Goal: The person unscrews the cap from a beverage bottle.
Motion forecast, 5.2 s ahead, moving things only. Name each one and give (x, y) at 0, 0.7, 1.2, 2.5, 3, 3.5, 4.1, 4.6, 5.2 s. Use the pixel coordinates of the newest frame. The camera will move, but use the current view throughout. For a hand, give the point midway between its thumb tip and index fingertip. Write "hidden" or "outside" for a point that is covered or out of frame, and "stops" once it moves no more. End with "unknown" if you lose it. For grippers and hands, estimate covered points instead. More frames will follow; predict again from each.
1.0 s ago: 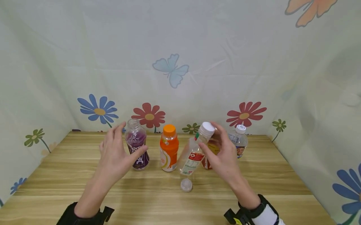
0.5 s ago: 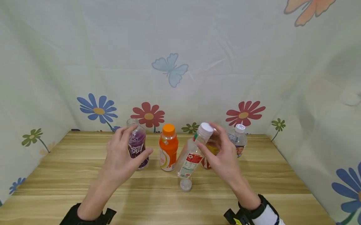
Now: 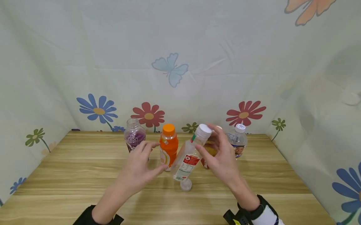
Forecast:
clear bottle with red and white label: (190, 156) (183, 159) (181, 160) (176, 164) stops
white bottle cap: (204, 131) (200, 135) (201, 137) (205, 155) stops
left hand: (167, 154) (176, 163) (179, 162) (172, 168) stops
right hand: (204, 136) (200, 139) (200, 141) (204, 149) (205, 150) (208, 150) (209, 152) (210, 152) (207, 152)

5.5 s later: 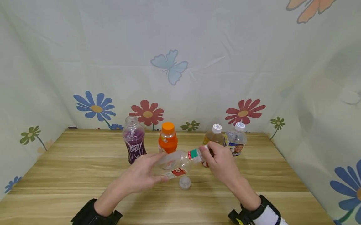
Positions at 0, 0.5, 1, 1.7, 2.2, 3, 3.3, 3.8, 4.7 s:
right hand: (205, 150) (201, 148) (198, 150) (197, 148) (197, 148) (200, 148) (199, 149) (199, 150) (201, 148)

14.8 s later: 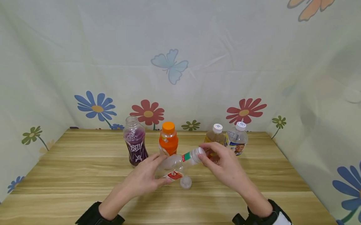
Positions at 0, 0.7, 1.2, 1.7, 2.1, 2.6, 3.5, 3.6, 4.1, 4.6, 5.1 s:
white bottle cap: (200, 154) (201, 154) (201, 154) (201, 154) (201, 154) (204, 149) (198, 171) (197, 174) (198, 180) (198, 182) (198, 184)
right hand: (200, 151) (201, 153) (200, 154) (201, 150) (202, 152) (204, 148) (197, 170) (197, 172) (198, 178) (197, 181) (194, 169)

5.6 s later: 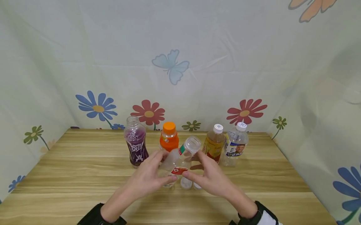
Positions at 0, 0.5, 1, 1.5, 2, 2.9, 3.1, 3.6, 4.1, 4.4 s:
clear bottle with red and white label: (178, 162) (180, 163) (187, 157) (194, 151) (194, 151) (190, 150) stops
right hand: (186, 161) (187, 160) (194, 154) (199, 147) (200, 147) (199, 146) (203, 146) (226, 136) (242, 126) (240, 127)

